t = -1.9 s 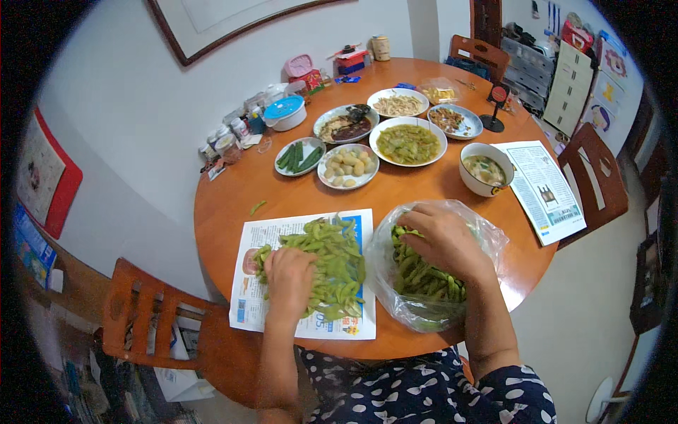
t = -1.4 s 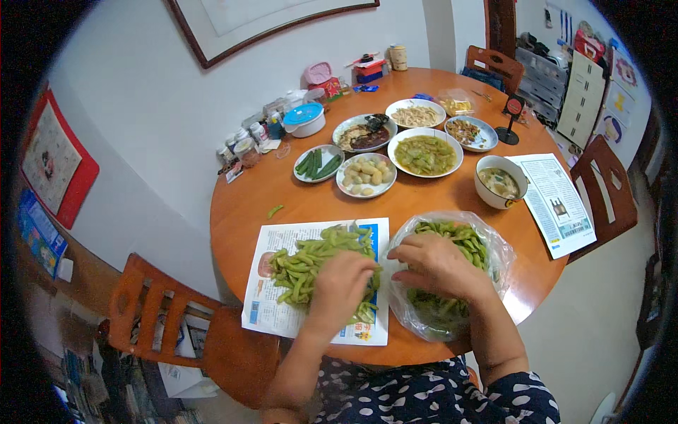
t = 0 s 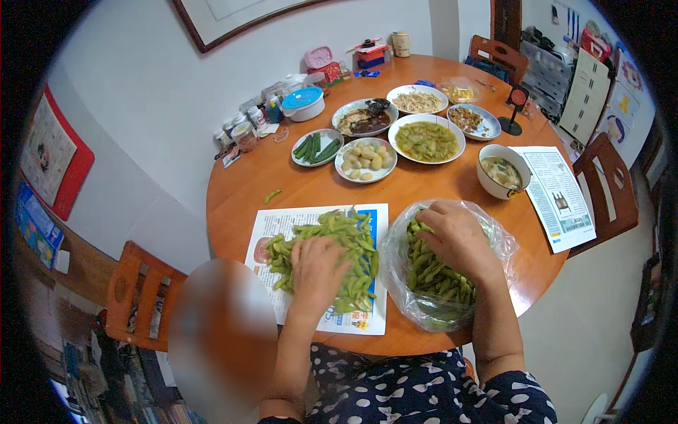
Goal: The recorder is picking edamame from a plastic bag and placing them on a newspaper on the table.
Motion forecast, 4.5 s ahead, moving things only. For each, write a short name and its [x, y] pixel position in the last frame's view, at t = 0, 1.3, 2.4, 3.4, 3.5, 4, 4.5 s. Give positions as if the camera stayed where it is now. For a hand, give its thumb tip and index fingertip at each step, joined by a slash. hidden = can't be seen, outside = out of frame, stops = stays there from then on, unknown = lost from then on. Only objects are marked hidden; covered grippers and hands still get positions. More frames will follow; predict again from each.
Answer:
left hand: [346, 263]/[341, 253] [340, 282]/[336, 270] [372, 275]/[370, 267] [342, 272]/[339, 252] [340, 272]/[339, 253] [331, 264]/[338, 256] [330, 262]/[334, 257]
right hand: [425, 232]/[426, 221] [448, 235]/[452, 232] [392, 274]/[390, 261] [446, 244]/[448, 243] [447, 240]/[448, 239] [421, 243]/[423, 234] [403, 251]/[406, 244]

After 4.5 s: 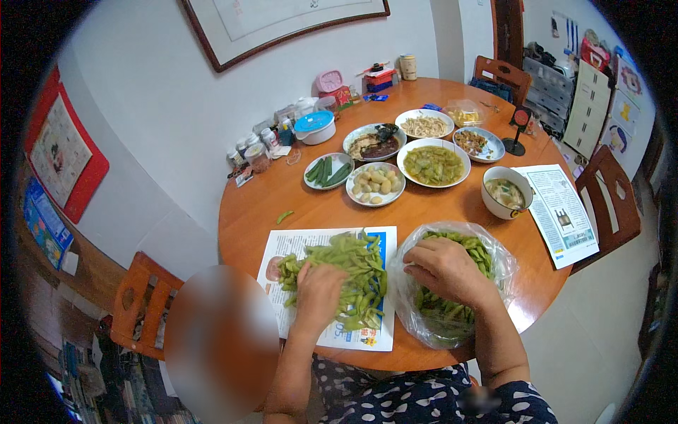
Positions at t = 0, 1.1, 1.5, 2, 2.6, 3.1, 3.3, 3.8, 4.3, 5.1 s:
left hand: [340, 281]/[344, 276] [385, 281]/[382, 270] [348, 282]/[346, 266] [356, 278]/[356, 261] [350, 277]/[350, 266] [386, 262]/[388, 257] [388, 261]/[385, 259] [389, 254]/[385, 254] [384, 246]/[384, 237] [349, 220]/[350, 208]
right hand: [411, 270]/[414, 263] [411, 280]/[406, 270] [458, 258]/[448, 254] [450, 255]/[436, 250] [432, 262]/[421, 256] [420, 265]/[411, 259] [412, 273]/[403, 265] [406, 274]/[397, 266] [413, 247]/[409, 235] [460, 248]/[451, 239]

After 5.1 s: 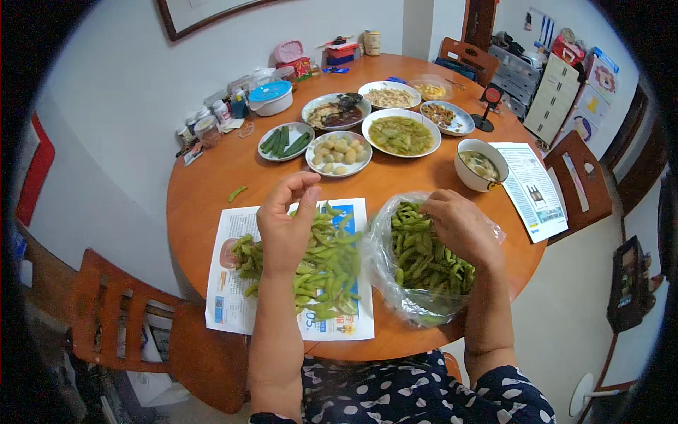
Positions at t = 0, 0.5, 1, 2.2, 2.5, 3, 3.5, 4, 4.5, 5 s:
green edamame pod: hidden [350, 239] [354, 218] hidden hidden hidden hidden hidden hidden hidden
left hand: [313, 190]/[314, 177] [346, 247]/[342, 235] [343, 229]/[339, 222] [340, 251]/[344, 223] [342, 256]/[348, 231] [339, 245]/[343, 220] [330, 238]/[331, 230] [358, 232]/[362, 224] [371, 240]/[374, 219] [319, 230]/[317, 216]
right hand: [436, 221]/[426, 211] [404, 226]/[396, 216] [394, 232]/[386, 215] [405, 241]/[392, 228] [385, 263]/[374, 247] [384, 260]/[371, 243] [378, 259]/[369, 243] [377, 246]/[370, 223] [411, 216]/[405, 209] [430, 215]/[433, 215]

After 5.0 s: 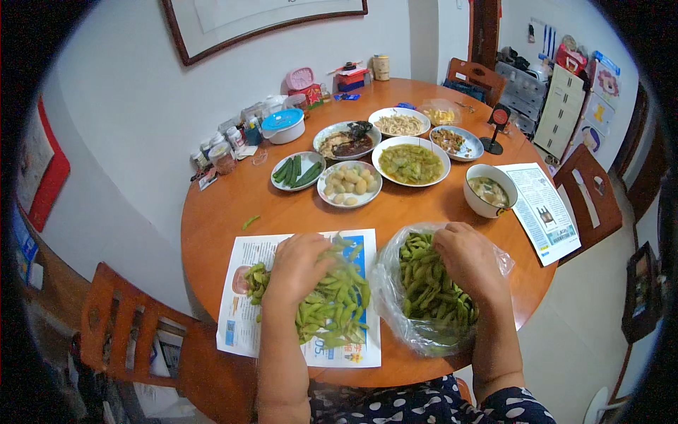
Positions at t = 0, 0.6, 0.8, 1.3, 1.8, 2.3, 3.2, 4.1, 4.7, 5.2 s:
left hand: [332, 260]/[330, 246] [345, 255]/[348, 236] [349, 259]/[355, 245] [342, 250]/[347, 246] [377, 268]/[381, 260] [336, 255]/[333, 241] [316, 262]/[321, 257] [352, 254]/[358, 249] [333, 255]/[330, 245] [322, 264]/[321, 257]
right hand: [441, 245]/[444, 245] [403, 272]/[401, 263] [403, 276]/[398, 265] [396, 279]/[392, 268] [394, 277]/[391, 259] [418, 267]/[423, 258] [406, 272]/[413, 261] [389, 275]/[390, 259] [428, 257]/[430, 253] [426, 258]/[425, 249]

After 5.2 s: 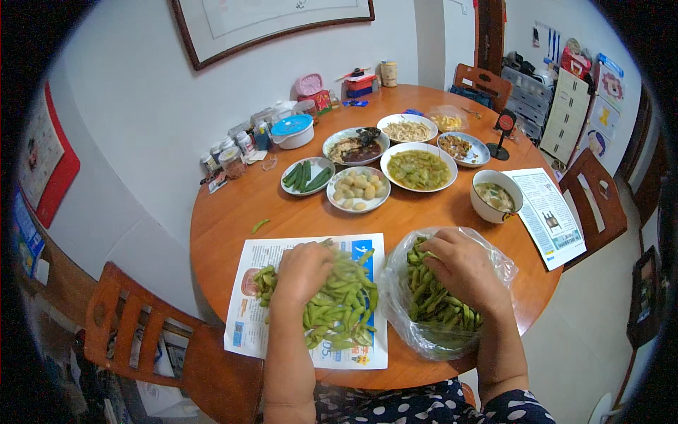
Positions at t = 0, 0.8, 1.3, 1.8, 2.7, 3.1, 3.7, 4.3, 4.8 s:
left hand: [330, 267]/[328, 260] [331, 255]/[327, 249] [386, 285]/[382, 272] [367, 262]/[364, 249] [341, 262]/[339, 254] [361, 254]/[362, 237] [324, 237]/[324, 228] [350, 266]/[349, 255] [354, 253]/[356, 248]
right hand: [432, 261]/[432, 253] [407, 281]/[404, 267] [395, 290]/[397, 275] [425, 268]/[430, 262] [420, 264]/[426, 253] [403, 277]/[399, 251] [440, 249]/[441, 246] [437, 254]/[439, 247] [418, 267]/[419, 254]

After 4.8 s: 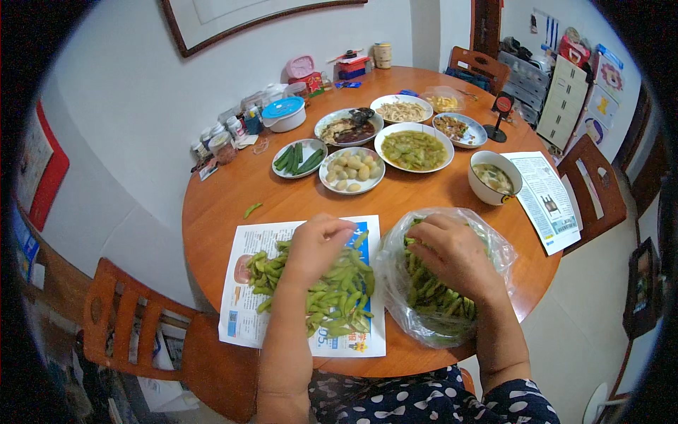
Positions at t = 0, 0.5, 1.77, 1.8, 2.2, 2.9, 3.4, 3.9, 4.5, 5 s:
green edamame pod: hidden hidden hidden hidden hidden hidden [361, 260] [388, 255] hidden hidden
left hand: [349, 236]/[350, 231] [359, 235]/[363, 227] [274, 212]/[274, 207] [266, 212]/[266, 207] [247, 213]/[248, 203] [344, 257]/[344, 244] [348, 262]/[352, 254] [372, 250]/[374, 245] [349, 239]/[350, 229] [365, 257]/[369, 244]
right hand: [415, 249]/[416, 236] [407, 259]/[405, 248] [434, 239]/[423, 230] [431, 238]/[421, 231] [423, 241]/[415, 235] [417, 247]/[410, 238] [413, 254]/[402, 244] [412, 252]/[406, 236] [439, 237]/[439, 233] [433, 239]/[433, 236]

